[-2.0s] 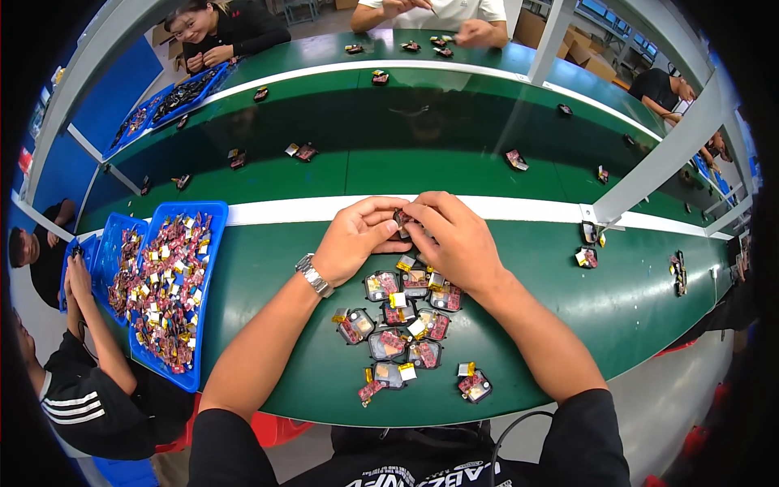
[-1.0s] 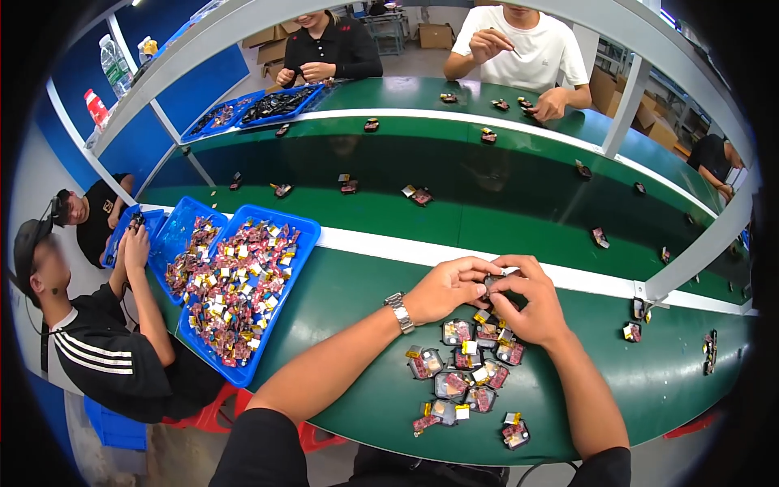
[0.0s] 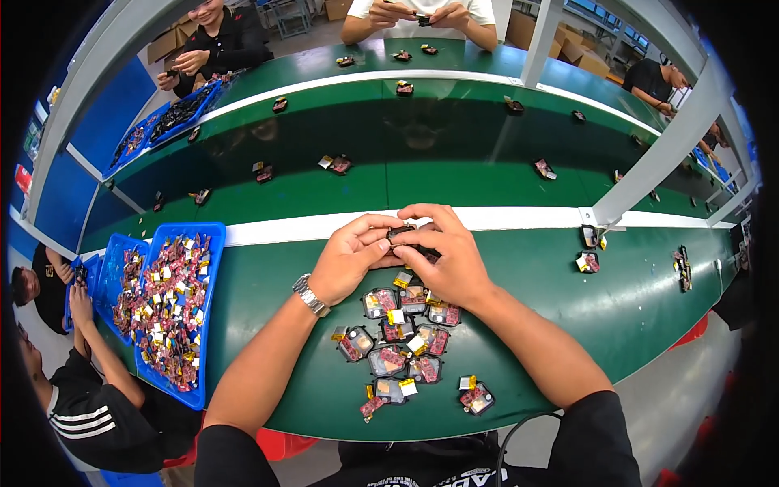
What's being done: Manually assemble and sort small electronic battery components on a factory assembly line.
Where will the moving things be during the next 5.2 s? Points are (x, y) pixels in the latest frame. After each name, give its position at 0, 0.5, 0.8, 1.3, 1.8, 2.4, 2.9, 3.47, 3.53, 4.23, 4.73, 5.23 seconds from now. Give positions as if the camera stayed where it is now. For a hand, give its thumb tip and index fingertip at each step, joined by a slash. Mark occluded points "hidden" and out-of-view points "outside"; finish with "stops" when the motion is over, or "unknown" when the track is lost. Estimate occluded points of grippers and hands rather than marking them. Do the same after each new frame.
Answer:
black casing with red circuit board and battery: (400, 235) (396, 235) (393, 232) (412, 192) (456, 159) stops
black casing with red circuit board and battery: (340, 164) (340, 164) (340, 164) (340, 164) (340, 164) (379, 243) (395, 233) (396, 234) (398, 236) (403, 231) stops
left hand: (389, 238)/(400, 223) (387, 236)/(396, 221) (385, 231)/(393, 216) (379, 216)/(383, 193) (391, 227)/(403, 221) (377, 220)/(401, 220) (394, 237)/(404, 216) (400, 243)/(406, 218) (401, 245)/(407, 220) (349, 234)/(354, 267) (351, 286)/(362, 322) (285, 331)/(311, 359)
right hand: (404, 252)/(400, 243) (406, 252)/(397, 236) (401, 258)/(390, 234) (411, 193)/(412, 173) (385, 166)/(399, 135) (413, 251)/(398, 220) (411, 233)/(407, 219) (417, 229)/(417, 220) stops

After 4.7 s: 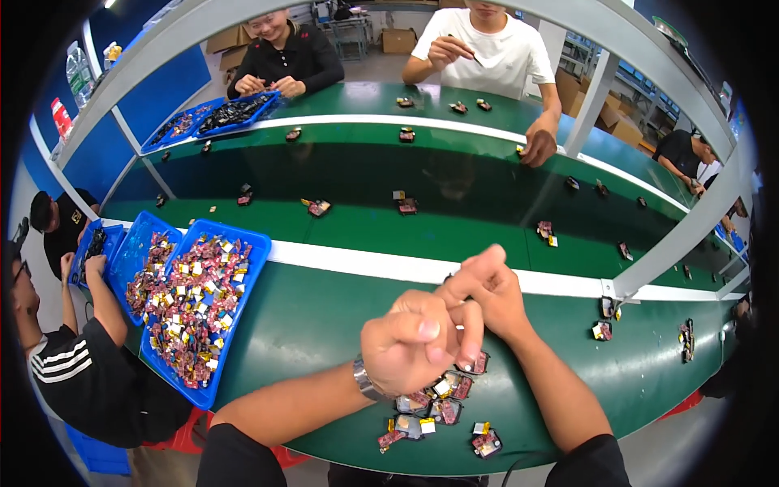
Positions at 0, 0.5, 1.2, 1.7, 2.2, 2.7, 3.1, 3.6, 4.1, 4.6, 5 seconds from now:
left hand: (421, 328)/(422, 360) (375, 363)/(380, 389) (402, 255)/(402, 269) (438, 283)/(448, 257) (437, 288)/(448, 263) (435, 284)/(447, 263) (434, 281)/(447, 264) (433, 283)/(445, 266) (430, 277)/(442, 260) stops
right hand: (460, 279)/(461, 268) (459, 277)/(460, 267) (457, 273)/(459, 264) (451, 283)/(453, 271) (450, 288)/(451, 279) (448, 294)/(448, 289) (447, 293)/(445, 284) (445, 295)/(442, 283) (445, 289)/(445, 276) stops

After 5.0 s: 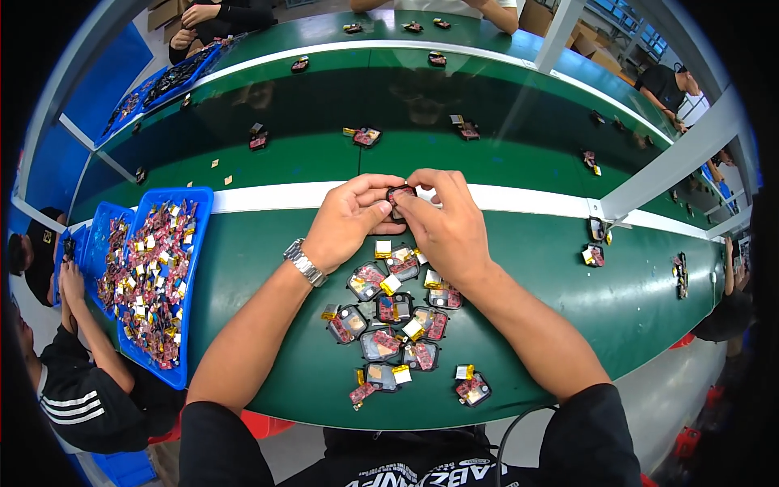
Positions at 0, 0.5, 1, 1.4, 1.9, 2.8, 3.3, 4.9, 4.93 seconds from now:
black casing with red circuit board and battery: (400, 200) (500, 149) (629, 177) stops
black casing with red circuit board and battery: (469, 130) (469, 130) (475, 134) (396, 220) (392, 211) (391, 214) (391, 213) (409, 209) (410, 208)
left hand: (390, 202)/(400, 182) (390, 197)/(401, 170) (382, 185)/(397, 174) (394, 203)/(411, 187) (395, 209)/(408, 188) (396, 214)/(411, 190) (398, 215)/(410, 190) (392, 210)/(404, 191) (392, 211)/(404, 192)
right hand: (409, 209)/(407, 198) (495, 153)/(505, 141) (479, 143)/(491, 121) (430, 224)/(416, 192) (419, 210)/(424, 204) (420, 221)/(417, 213) (414, 223)/(415, 217) (413, 216)/(412, 208) (413, 216)/(412, 208)

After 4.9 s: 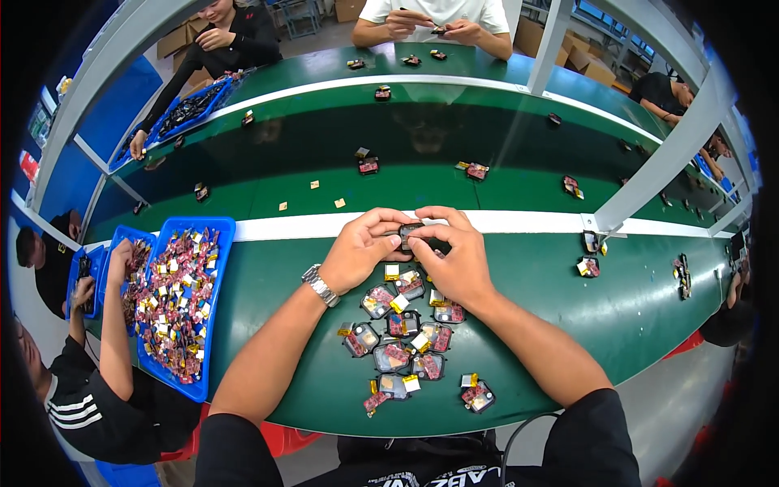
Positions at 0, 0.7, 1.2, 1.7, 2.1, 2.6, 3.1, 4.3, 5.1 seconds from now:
black casing with red circuit board and battery: (410, 235) (410, 234) (403, 229) (402, 232) (404, 234) (406, 236) (361, 171) (442, 173) (442, 173)
black casing with red circuit board and battery: (477, 172) (477, 172) (477, 172) (477, 172) (477, 172) (477, 172) (531, 176) (399, 251) (408, 254)
left hand: (398, 238)/(408, 220) (396, 239)/(404, 221) (389, 232)/(398, 214) (395, 231)/(403, 214) (397, 235)/(407, 217) (399, 229)/(405, 218) (355, 164)/(356, 159) (395, 254)/(400, 222) (403, 254)/(412, 231)
right hand: (416, 242)/(416, 235) (409, 247)/(402, 235) (408, 248)/(400, 233) (413, 242)/(411, 228) (419, 240)/(414, 232) (415, 240)/(418, 239) (523, 183)/(534, 157) (416, 263)/(410, 237) (414, 259)/(416, 254)

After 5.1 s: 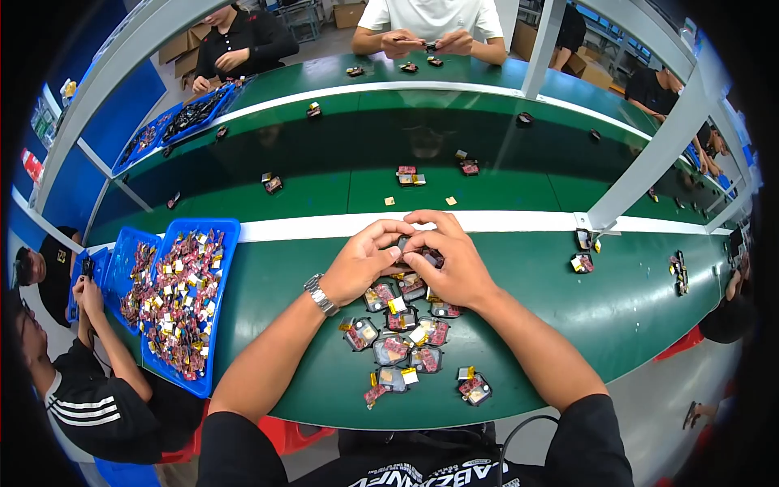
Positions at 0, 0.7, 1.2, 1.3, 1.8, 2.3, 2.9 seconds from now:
left hand: (402, 252)/(411, 230) (395, 245)/(406, 230) (394, 245)/(402, 231) (395, 244)/(402, 231) (391, 242)/(394, 229) (394, 243)/(400, 228) (398, 246)/(404, 230)
right hand: (413, 256)/(415, 251) (410, 258)/(406, 248) (407, 260)/(401, 249) (409, 259)/(403, 247) (403, 263)/(396, 244) (412, 252)/(414, 241) (416, 252)/(417, 245)

